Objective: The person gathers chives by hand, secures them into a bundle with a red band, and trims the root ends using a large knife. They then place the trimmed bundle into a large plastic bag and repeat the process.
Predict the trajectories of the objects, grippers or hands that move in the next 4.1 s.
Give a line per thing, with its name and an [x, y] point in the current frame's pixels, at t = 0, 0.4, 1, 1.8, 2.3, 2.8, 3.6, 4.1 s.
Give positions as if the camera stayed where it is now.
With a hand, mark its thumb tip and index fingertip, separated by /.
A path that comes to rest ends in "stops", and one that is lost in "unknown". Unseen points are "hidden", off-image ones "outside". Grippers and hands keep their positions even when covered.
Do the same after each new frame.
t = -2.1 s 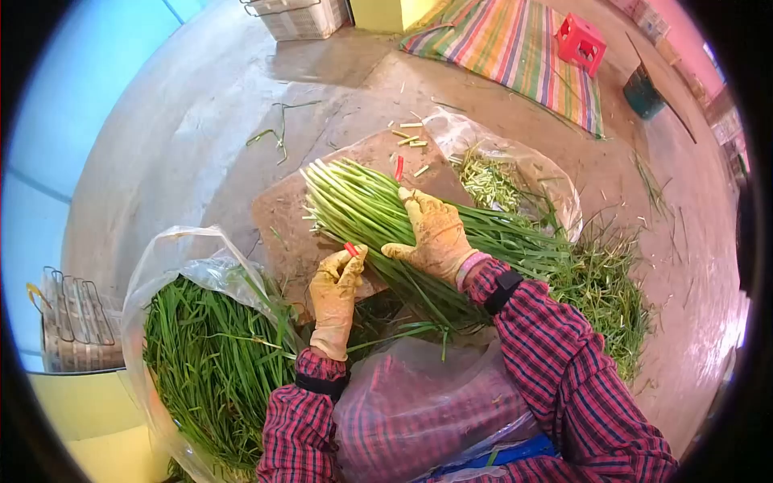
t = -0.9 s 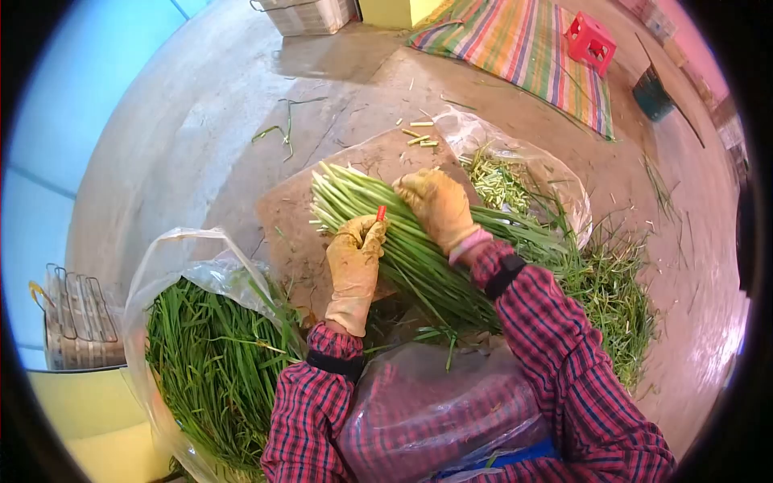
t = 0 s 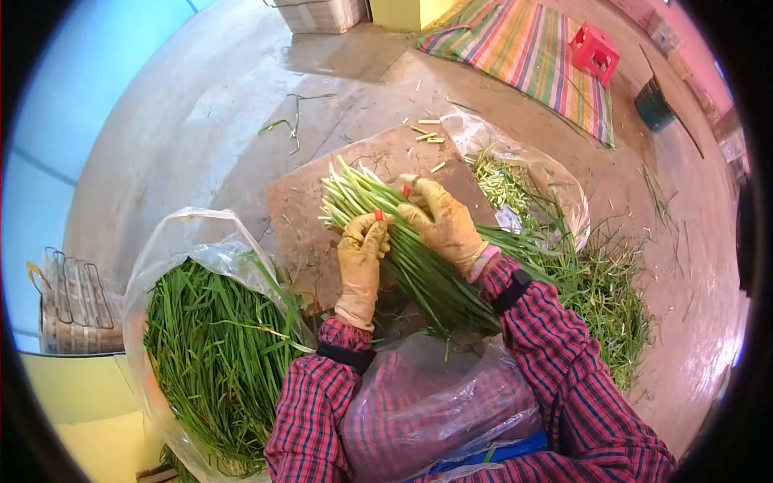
large bunch of chives: [425, 251] [428, 246] [425, 246] [421, 253] [422, 258] [437, 244] [443, 247] [444, 259]
red band: [379, 216] [372, 217] [374, 213] [419, 181] [398, 210] [398, 219] [396, 210] [396, 209]
small handful of chives: hidden hidden hidden [408, 194] [433, 191] [580, 330] [455, 455] outside
left hand: [380, 223]/[387, 221] [373, 222]/[381, 217] [372, 222]/[375, 214] [390, 220]/[389, 210] [391, 217]/[388, 212] [397, 214]/[390, 209] [393, 216]/[389, 209] [391, 215]/[387, 209]
right hand: [404, 209]/[410, 185] [392, 233]/[402, 189] [395, 231]/[405, 202] [411, 223]/[414, 201] [428, 214]/[433, 197] [625, 474]/[655, 381] [440, 328]/[422, 296] outside

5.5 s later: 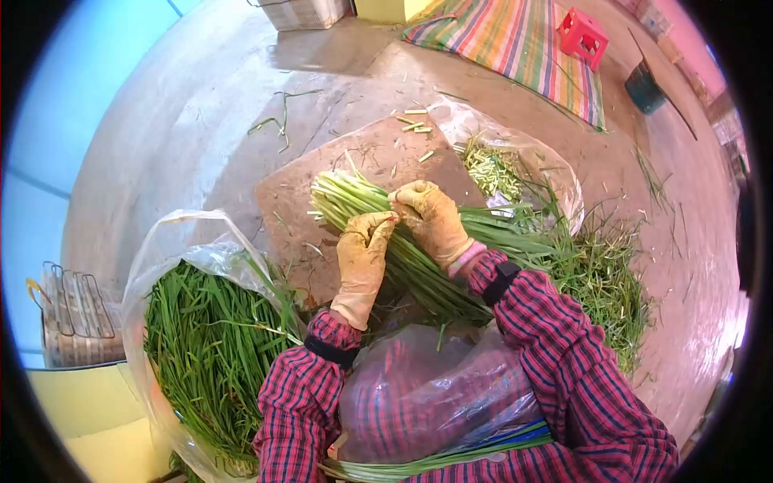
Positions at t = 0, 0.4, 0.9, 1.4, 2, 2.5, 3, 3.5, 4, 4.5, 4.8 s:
large bunch of chives: [425, 244] [424, 244] [422, 246] [447, 207] [448, 218] [452, 214] [453, 217] [456, 212] stops
red band: [395, 217] [392, 214] [381, 235] [372, 235] [383, 257] [383, 246] [384, 240] [383, 243] [385, 251] [391, 243] [393, 241]
left hand: [388, 224]/[390, 219] [388, 222]/[386, 212] [365, 259]/[360, 248] [402, 271]/[410, 258] [392, 266]/[371, 227] [390, 266]/[374, 217] [388, 254]/[382, 222] [390, 255]/[386, 220] [395, 255]/[387, 223] [393, 253]/[380, 220] [391, 251]/[391, 233]
right hand: [397, 207]/[396, 202] [395, 220]/[399, 210] [395, 219]/[400, 214] [376, 247]/[372, 235] [381, 251]/[381, 248] [380, 242]/[382, 237] [390, 219]/[388, 224] [387, 237]/[385, 226] [385, 258]/[387, 248] [383, 229]/[386, 223] [388, 228]/[388, 221]

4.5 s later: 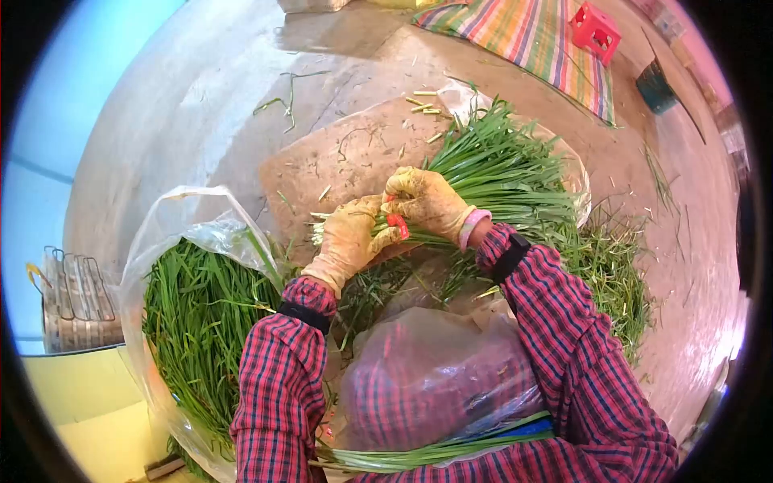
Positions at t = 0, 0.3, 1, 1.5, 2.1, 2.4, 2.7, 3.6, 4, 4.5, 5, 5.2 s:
large bunch of chives: [463, 193] [466, 193] [468, 193] [469, 201] [468, 197] [464, 192] [464, 194] [638, 216] [638, 266] [494, 362] [466, 261] [480, 244]
red band: [397, 222] [399, 220] [397, 219] [393, 223] [397, 223] [395, 232] [394, 220] [672, 137] [637, 297] [555, 338] [497, 224] [493, 198]
left hand: [399, 233]/[387, 199] [397, 231]/[398, 211] [398, 221]/[400, 215] [377, 206]/[383, 209] [392, 219]/[391, 182] [389, 215]/[382, 179] [364, 207]/[353, 173] [503, 423]/[527, 380] [465, 272]/[438, 187] [537, 370]/[558, 285] [507, 264]/[478, 183] [507, 238]/[479, 156]
right hand: [390, 208]/[393, 201] [395, 207]/[395, 200] [391, 198]/[396, 194] [403, 210]/[410, 205] [399, 211]/[400, 206] [400, 216]/[395, 209] [406, 209]/[403, 207] [686, 138]/[688, 132] [670, 279]/[675, 266] [585, 324]/[571, 312] [518, 282]/[498, 302] [526, 288]/[512, 270]

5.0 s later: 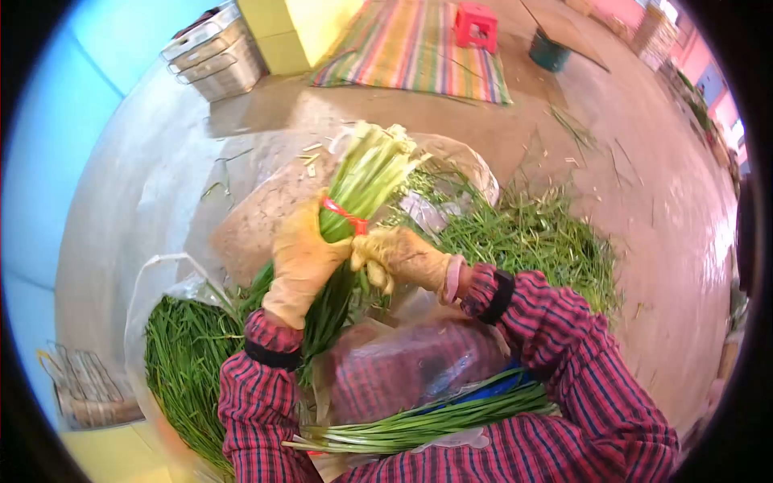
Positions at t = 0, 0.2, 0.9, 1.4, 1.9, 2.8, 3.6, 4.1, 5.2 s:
large bunch of chives: [332, 248] [324, 230] [323, 243] [324, 244] [321, 239] [312, 243] [307, 242] [321, 234] [305, 253]
red band: [345, 216] [322, 199] [327, 220] [328, 221] hidden hidden hidden hidden [348, 345]
large steel cleaver: [425, 214] [425, 214] [425, 214] [429, 214] [453, 193] [371, 185] [357, 151] [350, 184] [377, 213]
left hand: [362, 240]/[325, 196] [340, 220]/[307, 178] [334, 234]/[320, 211] [335, 238]/[311, 200] [357, 222]/[326, 189] [353, 212]/[337, 197] [353, 213]/[335, 198] [350, 208]/[331, 173] [319, 345]/[359, 292]
right hand: [359, 245]/[358, 265] [422, 263]/[408, 254] [479, 300]/[481, 296] [447, 248]/[448, 243] [459, 230]/[463, 218] [404, 221]/[410, 211] [382, 193]/[383, 176] [378, 211]/[377, 204] [356, 336]/[326, 226]

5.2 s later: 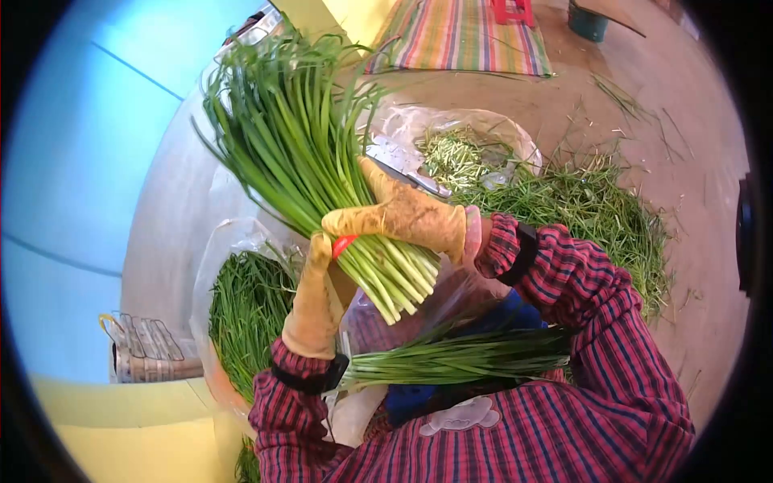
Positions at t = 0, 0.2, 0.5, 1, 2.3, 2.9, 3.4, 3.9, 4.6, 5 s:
large bunch of chives: [314, 181] [296, 190] [280, 186] [246, 206] [256, 208] [274, 221] [297, 224] [289, 215] [275, 203] [294, 207]
red band: [342, 245] [341, 243] [328, 223] [297, 218] [303, 238] [258, 211] [290, 219] [268, 207] stops
left hand: [318, 237]/[359, 215] [312, 228]/[350, 210] [297, 214]/[318, 195] [271, 210]/[277, 196] [264, 233]/[287, 206] [235, 234]/[261, 211] [269, 236]/[305, 217] [264, 220]/[284, 205] [232, 224]/[268, 190] [258, 207]/[278, 178]
right hand: [329, 220]/[337, 170] [340, 223]/[361, 158] [373, 249]/[378, 239] [383, 253]/[382, 251] [370, 266]/[380, 254] [364, 248]/[352, 223] [315, 235]/[322, 232] [503, 165]/[476, 156] [395, 235]/[387, 227] [332, 251]/[321, 226]

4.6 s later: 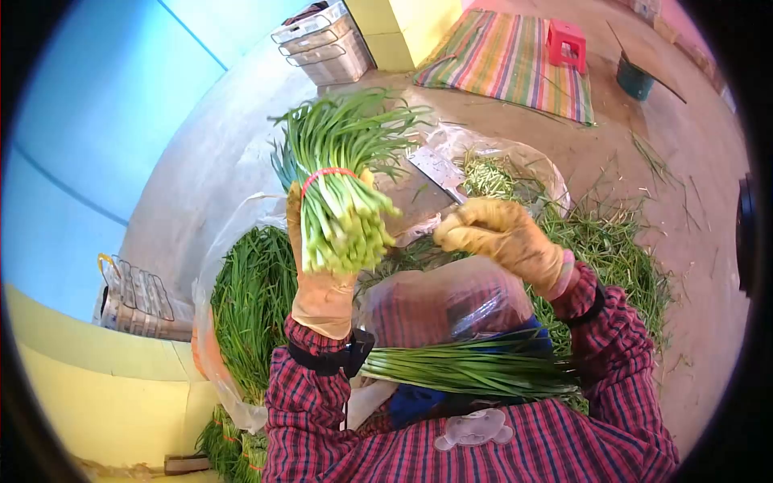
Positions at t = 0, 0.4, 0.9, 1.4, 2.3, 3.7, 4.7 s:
large bunch of chives: [338, 181] [353, 191] [355, 185] [358, 179] [356, 184] [369, 192] [376, 191]
red band: [329, 173] [328, 178] [328, 184] [328, 190] [338, 202] [352, 211] [358, 208]
left hand: [288, 191]/[335, 167] [316, 182]/[342, 159] unknown
right hand: [451, 238]/[443, 229] [394, 238]/[392, 212] [379, 234]/[396, 228] [536, 216]/[555, 215] [394, 219]/[392, 199] [427, 216]/[411, 211] [662, 190]/[667, 189]

